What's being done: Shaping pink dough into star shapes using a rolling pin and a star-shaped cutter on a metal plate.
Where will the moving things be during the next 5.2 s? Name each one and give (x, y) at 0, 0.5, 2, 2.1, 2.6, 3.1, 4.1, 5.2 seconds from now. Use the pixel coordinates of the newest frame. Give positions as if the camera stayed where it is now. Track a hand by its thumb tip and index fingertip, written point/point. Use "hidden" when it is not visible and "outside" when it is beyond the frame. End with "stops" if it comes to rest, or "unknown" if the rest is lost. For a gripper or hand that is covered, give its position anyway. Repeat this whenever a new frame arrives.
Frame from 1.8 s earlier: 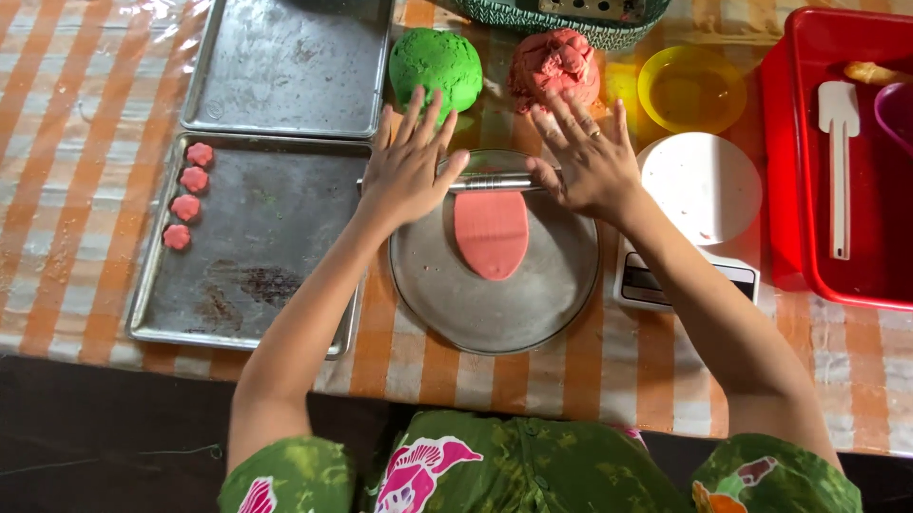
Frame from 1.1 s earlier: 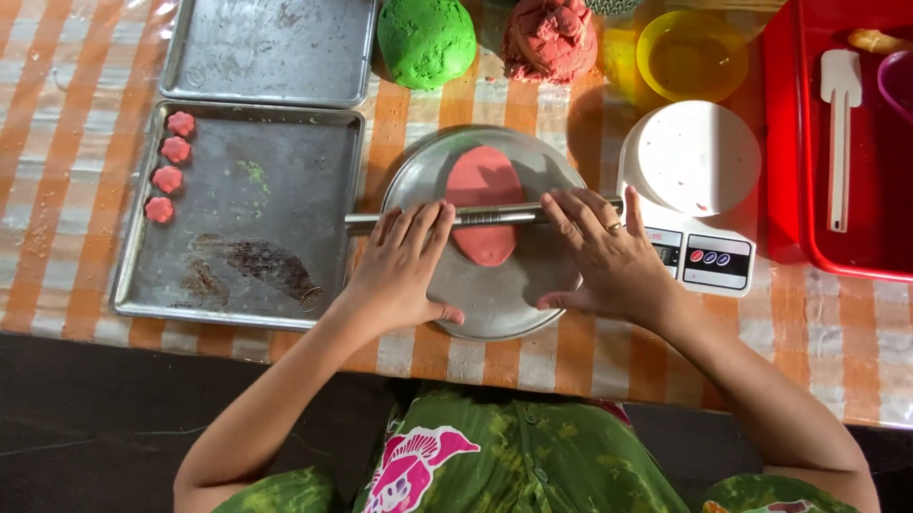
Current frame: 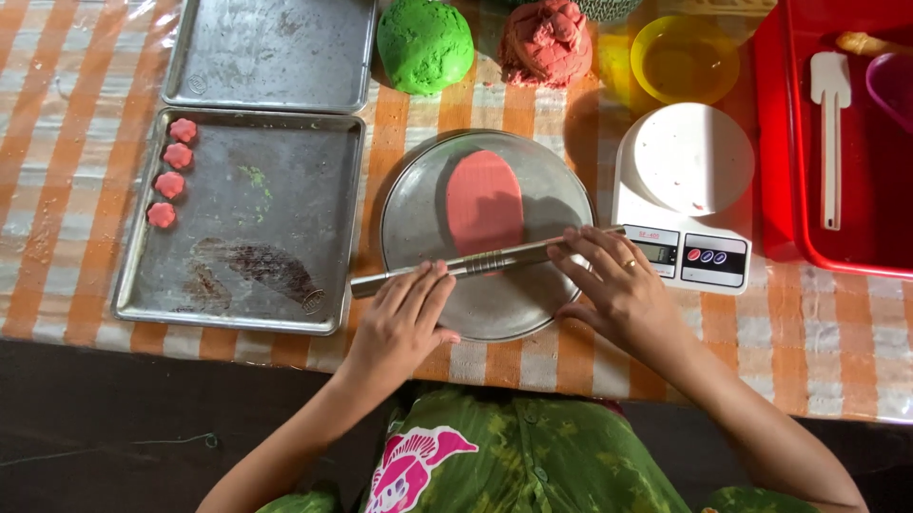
steel rolling pin: (488, 261) (518, 286) (802, 141) (802, 141) hidden hidden hidden hidden
metal cutter with black handle: outside outside outside outside (534, 152) (492, 191) (478, 192) (479, 214)
left hand: (457, 341)/(453, 280) (465, 240)/(480, 197) outside outside (515, 163)/(510, 158) (487, 191)/(488, 183) (547, 238)/(541, 237) (519, 201)/(546, 223)
right hand: (546, 317)/(553, 260) (574, 293)/(567, 276) (845, 205)/(844, 194) (843, 205)/(842, 194) (843, 202)/(841, 191) (849, 202)/(838, 193) (448, 77)/(431, 73) (398, 147)/(410, 146)

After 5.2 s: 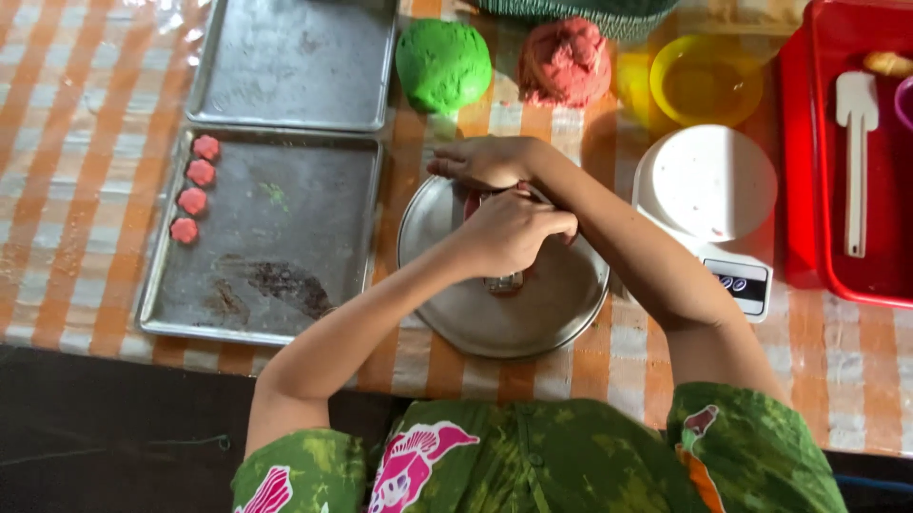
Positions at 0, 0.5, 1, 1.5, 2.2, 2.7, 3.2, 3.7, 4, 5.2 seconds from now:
strip of pink dough: hidden hidden hidden hidden hidden (504, 117) outside (575, 35) hidden hidden
left hand: (540, 221)/(567, 243) (517, 230)/(548, 234) (540, 223)/(605, 180) (561, 231)/(607, 188) (558, 234)/(605, 190) (558, 232)/(583, 204) (551, 232)/(573, 212) (553, 233)/(574, 214) (532, 238)/(544, 246) (453, 198)/(449, 207)
right hand: (419, 166)/(430, 161) (508, 97)/(507, 102) (530, 284)/(544, 196) (528, 254)/(533, 180) (529, 218)/(527, 179) (511, 89)/(514, 77) outside (582, 41)/(581, 32) (461, 101)/(453, 85) (459, 108)/(450, 106)

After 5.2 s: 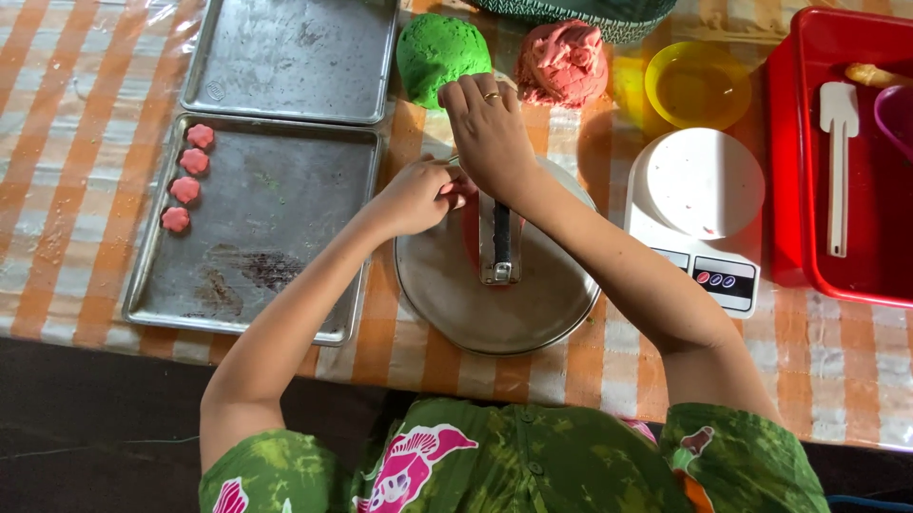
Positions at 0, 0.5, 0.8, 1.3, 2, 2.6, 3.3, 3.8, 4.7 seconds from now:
flat sheet of pink dough: (465, 207) (473, 286) (535, 357) (627, 42) (585, 41) (585, 21) hidden hidden hidden
thin pink dough scrap: hidden hidden hidden (529, 265) (529, 265) (529, 265) hidden hidden (616, 20)
left hand: (453, 197)/(448, 205) (458, 296)/(469, 299) (527, 364)/(531, 366) outside (558, 39)/(600, 26) (505, 151)/(520, 144) (578, 191)/(587, 153) (579, 192)/(585, 155) (567, 182)/(569, 139)
right hand: (462, 107)/(453, 105) (472, 113)/(456, 110) (481, 119)/(455, 112) (481, 107)/(462, 101) (482, 98)/(471, 97) (529, 166)/(528, 151) (520, 248)/(526, 206) (522, 252)/(533, 215) (618, 19)/(612, 30)

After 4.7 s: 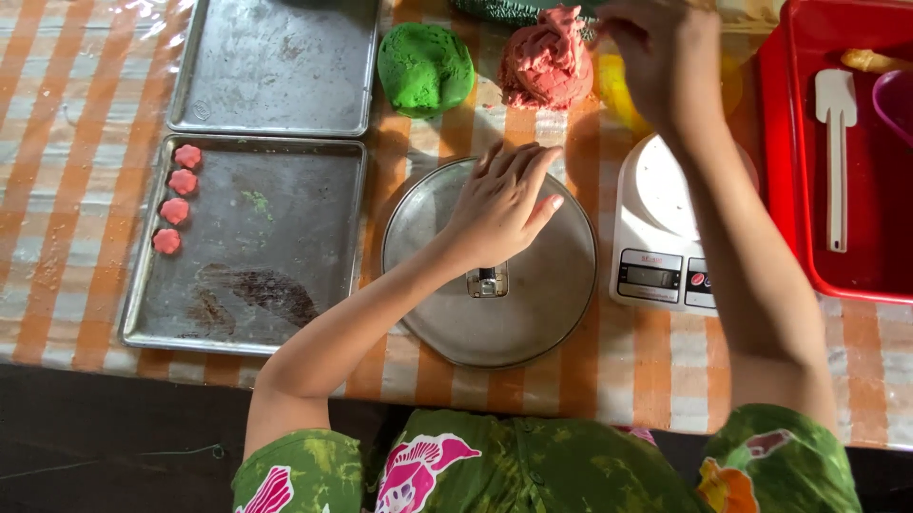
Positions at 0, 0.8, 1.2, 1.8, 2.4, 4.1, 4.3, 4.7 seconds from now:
metal cutter with black handle: (488, 241) (483, 247) (483, 247) (483, 247) (490, 252) outside outside outside
left hand: (556, 197)/(555, 154) (448, 223)/(441, 178) (487, 338)/(444, 260) (488, 331)/(449, 254) (490, 336)/(451, 259) (469, 298)/(455, 236) (467, 218)/(474, 190) (488, 206)/(499, 196)
right hand: (600, 30)/(595, 41) (539, 176)/(511, 168) (503, 216)/(507, 211) (572, 20)/(569, 24) (494, 229)/(441, 222) outside (594, 80)/(600, 100) (557, 288)/(549, 288)

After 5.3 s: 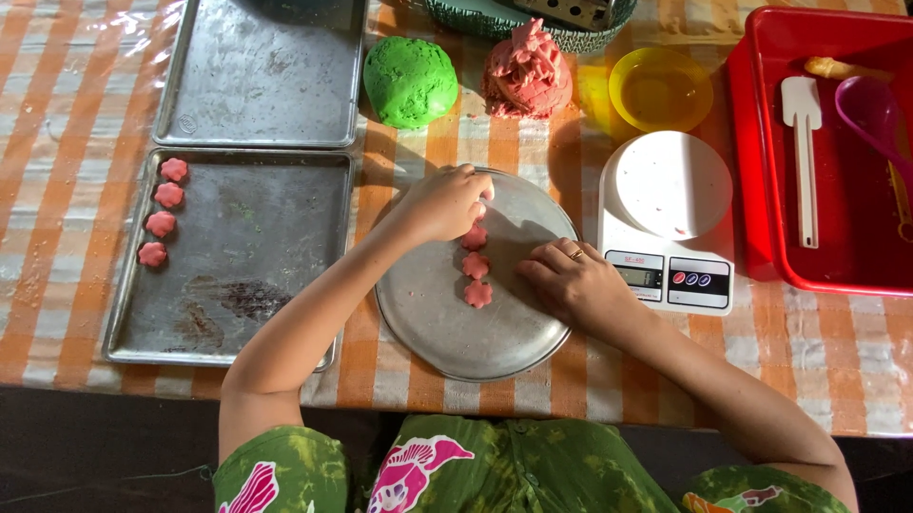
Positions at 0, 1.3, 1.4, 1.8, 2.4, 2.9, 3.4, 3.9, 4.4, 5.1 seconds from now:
pink dough star: (481, 207) (312, 233) (195, 235) (138, 282) (140, 282) (148, 283) stops
pink dough star: (474, 237) (474, 237) (474, 237) (474, 237) (474, 237) (474, 237) (482, 235) (455, 231) (522, 274) (542, 278)
left hand: (478, 208)/(483, 202) (309, 231)/(307, 212) (195, 234)/(190, 221) (134, 275)/(125, 274) (148, 276)/(139, 280) (460, 248)/(469, 220) (478, 245)/(483, 232) (456, 238)/(475, 220) (517, 294)/(546, 240) (520, 293)/(570, 238)

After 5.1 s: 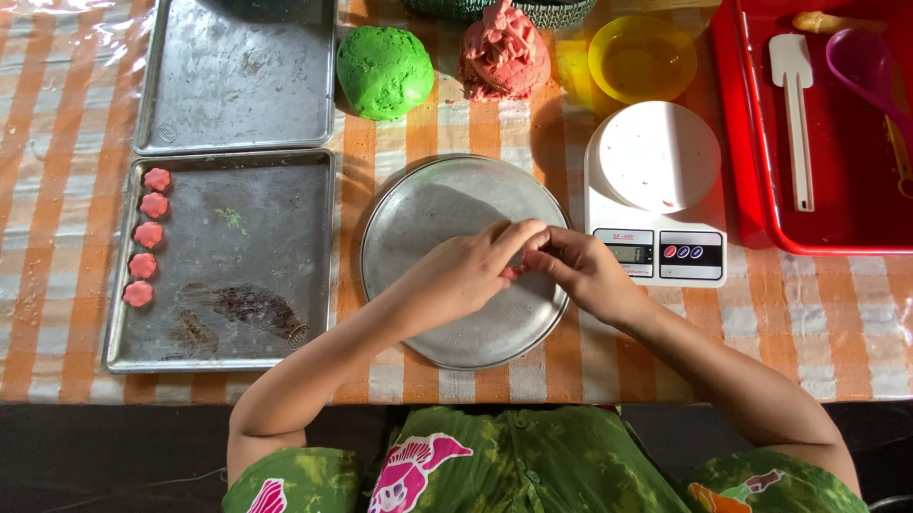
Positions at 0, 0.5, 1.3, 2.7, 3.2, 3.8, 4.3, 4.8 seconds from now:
pink dough star: (519, 262) (221, 243) (131, 323) stops
pink dough star: (462, 252) (462, 252) (462, 252) (466, 256) (488, 260) (371, 272) (119, 356) (127, 346)
left hand: (501, 279)/(547, 220) (229, 249)/(218, 238) (132, 318)/(117, 321) (457, 267)/(471, 241) (494, 270)/(505, 241) (370, 277)/(376, 267) (108, 352)/(100, 350) (106, 348)/(101, 338)
right hand: (516, 258)/(511, 262) (523, 264)/(521, 265) (522, 264)/(517, 266) (521, 275)/(510, 263) (506, 278)/(501, 265) stops

